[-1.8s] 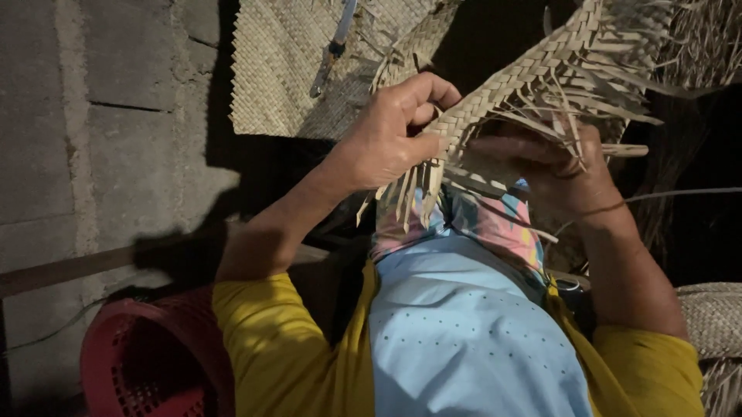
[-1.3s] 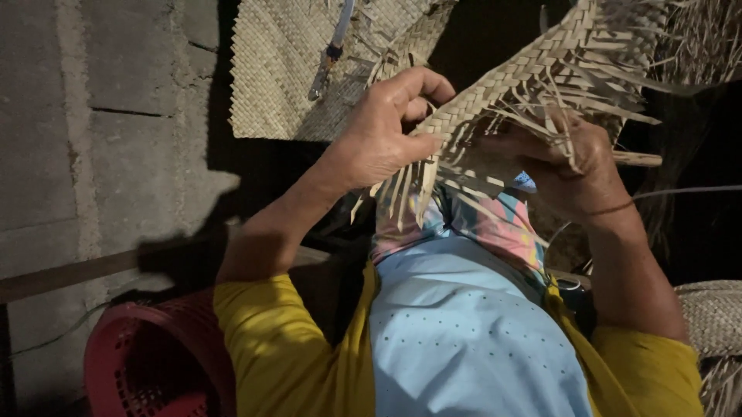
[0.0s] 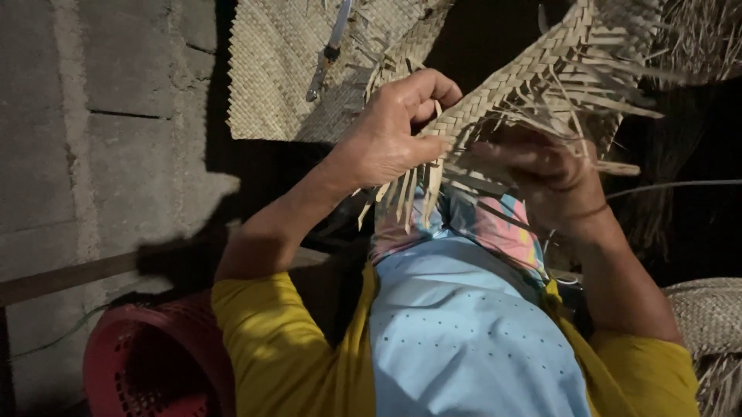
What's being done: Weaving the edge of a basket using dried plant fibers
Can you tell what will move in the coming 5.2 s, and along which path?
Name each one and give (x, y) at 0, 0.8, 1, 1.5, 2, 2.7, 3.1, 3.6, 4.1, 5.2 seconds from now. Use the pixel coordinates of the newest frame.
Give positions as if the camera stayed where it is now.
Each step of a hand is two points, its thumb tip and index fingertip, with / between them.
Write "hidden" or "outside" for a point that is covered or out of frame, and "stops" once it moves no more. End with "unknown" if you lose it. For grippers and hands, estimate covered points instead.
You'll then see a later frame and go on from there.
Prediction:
wooden-handled weaving tool: (612, 168) (622, 177) (626, 176) (624, 168) (623, 161) (613, 156) (619, 149) (623, 150) (624, 151) (611, 152)
left hand: (438, 147)/(458, 109) (430, 139)/(452, 101) (433, 141)/(453, 102) (435, 144)/(458, 106) (437, 145)/(456, 114) (440, 143)/(459, 106) (440, 128)/(462, 95) (434, 132)/(452, 90) (443, 128)/(448, 102) (449, 171)/(443, 162)
right hand: (511, 188)/(499, 164) (509, 171)/(488, 151) (509, 172)/(488, 148) (505, 170)/(492, 150) (505, 172)/(496, 155) (527, 178)/(498, 149) (506, 164)/(500, 149) (507, 156)/(499, 139) (506, 155)/(503, 141) (500, 161)/(487, 138)

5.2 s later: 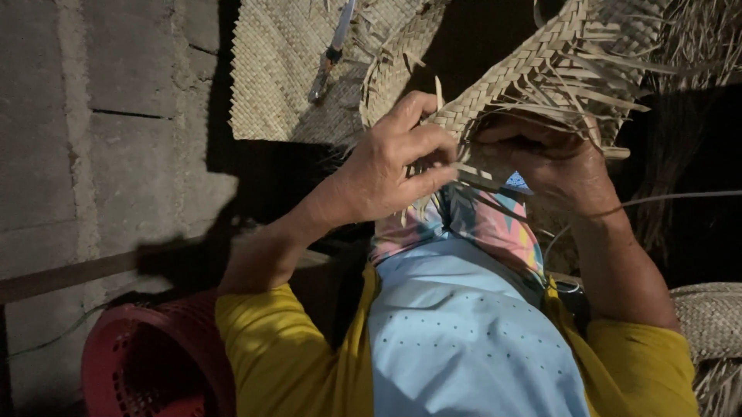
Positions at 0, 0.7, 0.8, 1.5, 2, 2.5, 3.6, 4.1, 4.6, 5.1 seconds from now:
left hand: (451, 170)/(445, 161) (429, 158)/(440, 147) (427, 158)/(441, 145) (443, 148)/(446, 152) (441, 170)/(440, 161) (430, 142)/(434, 139) (419, 144)/(420, 141) (421, 145)/(425, 142) (428, 146)/(427, 145) (439, 146)/(431, 140)
right hand: (502, 161)/(489, 138) (499, 158)/(489, 141) (497, 159)/(488, 143) (489, 155)/(482, 134) (483, 160)/(470, 144) (481, 163)/(476, 146) (485, 146)/(464, 141) (490, 153)/(479, 144) (498, 161)/(481, 141) (494, 157)/(482, 139)

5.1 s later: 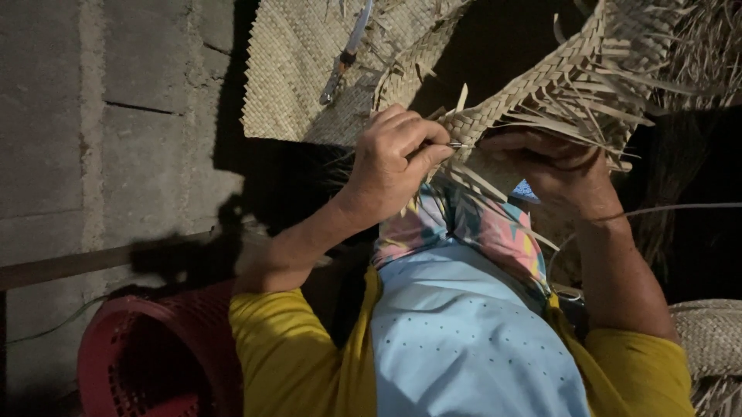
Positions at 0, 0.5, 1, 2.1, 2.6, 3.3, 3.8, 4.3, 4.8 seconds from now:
woven fiber basket with fringed rim: (538, 76) (538, 71) (531, 67) (523, 72) stops
wooden-handled weaving tool: (619, 167) (610, 178) (612, 188) (604, 197) (605, 197) (610, 197) (612, 198) (616, 203) (624, 206)
left hand: (449, 151)/(442, 145) (459, 135)/(457, 127) (448, 122)/(465, 90) (447, 155)/(441, 149) (429, 151)/(448, 146) (435, 155)/(450, 156) (453, 171)/(436, 153) (449, 166)/(440, 149) (436, 149)/(439, 137)
right hand: (502, 164)/(491, 145) (499, 165)/(479, 145) (500, 156)/(458, 141) (503, 177)/(468, 152) (507, 172)/(471, 149) (507, 163)/(472, 143) (494, 167)/(464, 146) (532, 181)/(489, 149) (522, 171)/(503, 153)

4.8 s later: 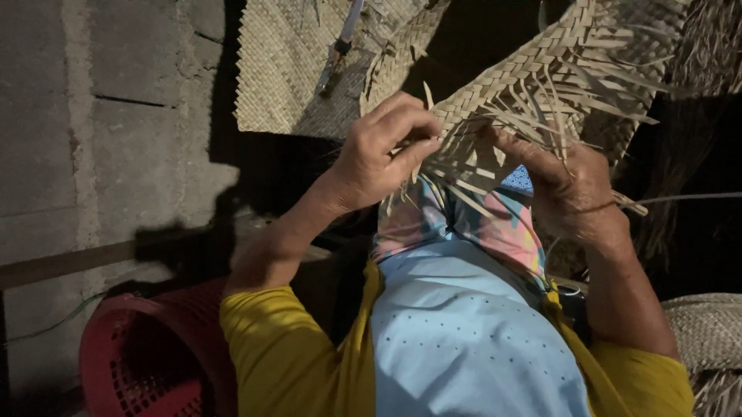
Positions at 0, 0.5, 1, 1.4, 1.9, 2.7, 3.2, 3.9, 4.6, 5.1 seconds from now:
woven fiber basket with fringed rim: (527, 65) (527, 62) (528, 60) (526, 60) (528, 60) (531, 60) (541, 62) (553, 68) (554, 68) (539, 57)
wooden-handled weaving tool: (627, 203) (636, 206) (642, 205) (641, 207) (627, 182) (627, 173) (601, 185) hidden hidden (649, 205)
left hand: (434, 144)/(437, 132) (434, 156)/(438, 116) (435, 128)/(438, 107) (443, 140)/(441, 95) (449, 130)/(455, 97) (421, 156)/(465, 80) (447, 156)/(471, 80) (474, 128)/(456, 143) (472, 155)/(470, 124) (445, 143)/(445, 141)
right hand: (522, 167)/(503, 149) (534, 169)/(503, 135) (512, 180)/(510, 129) (544, 153)/(514, 128) (517, 164)/(490, 142) (510, 162)/(491, 144) (454, 192)/(477, 158) (488, 143)/(490, 147) (473, 155)/(472, 148) (535, 148)/(524, 120)

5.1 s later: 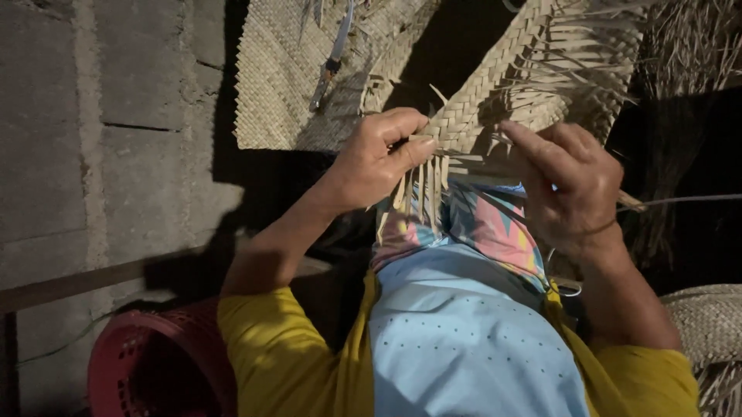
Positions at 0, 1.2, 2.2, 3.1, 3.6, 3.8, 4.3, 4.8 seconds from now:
woven fiber basket with fringed rim: (512, 65) (510, 64) (506, 68) (515, 73) (518, 77) stops
wooden-handled weaving tool: (630, 202) (638, 181) (637, 169) (609, 151) (606, 153) (602, 156) (597, 158) (592, 165)
left hand: (429, 151)/(430, 149) (423, 153)/(419, 155) (420, 153)/(430, 151) (421, 159)/(431, 142) (427, 153)/(438, 144) (438, 164)/(446, 157) (434, 153)/(424, 159) (427, 149)/(420, 153)
right hand: (518, 151)/(504, 125) (509, 163)/(479, 148) (503, 161)/(476, 149) (492, 174)/(476, 156) (497, 168)/(478, 155) (480, 172)/(470, 156) (485, 167)/(469, 153) (488, 168)/(472, 151)

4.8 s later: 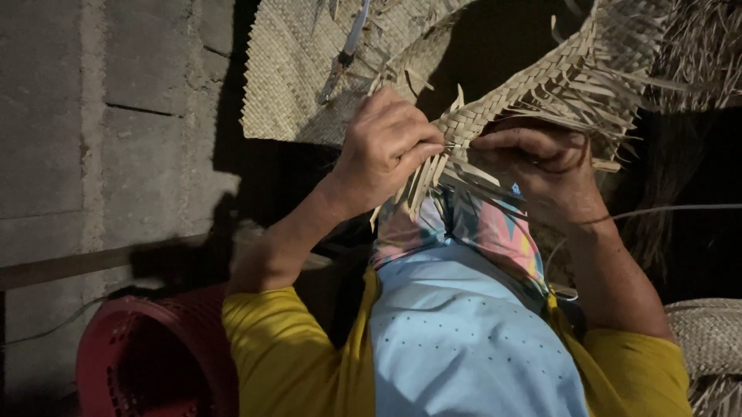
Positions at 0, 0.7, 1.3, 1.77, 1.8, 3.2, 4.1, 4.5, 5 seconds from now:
wooden-handled weaving tool: (604, 166) (598, 180) (605, 175) (597, 184) (597, 184) (603, 180) (608, 178) (607, 184) (599, 186)
left hand: (440, 143)/(434, 146) (448, 145)/(444, 140) (450, 144)/(446, 142) (452, 143)/(448, 142) (451, 141)/(449, 143) (451, 140)/(449, 135) (448, 123)/(426, 155) (452, 131)/(424, 159) (445, 151)/(446, 146)
right hand: (498, 165)/(484, 147) (492, 161)/(477, 148) (489, 156)/(483, 147) (498, 166)/(487, 149) (499, 168)/(486, 148) (491, 158)/(487, 145) (496, 155)/(479, 148) (498, 152)/(472, 146) (499, 160)/(465, 141)

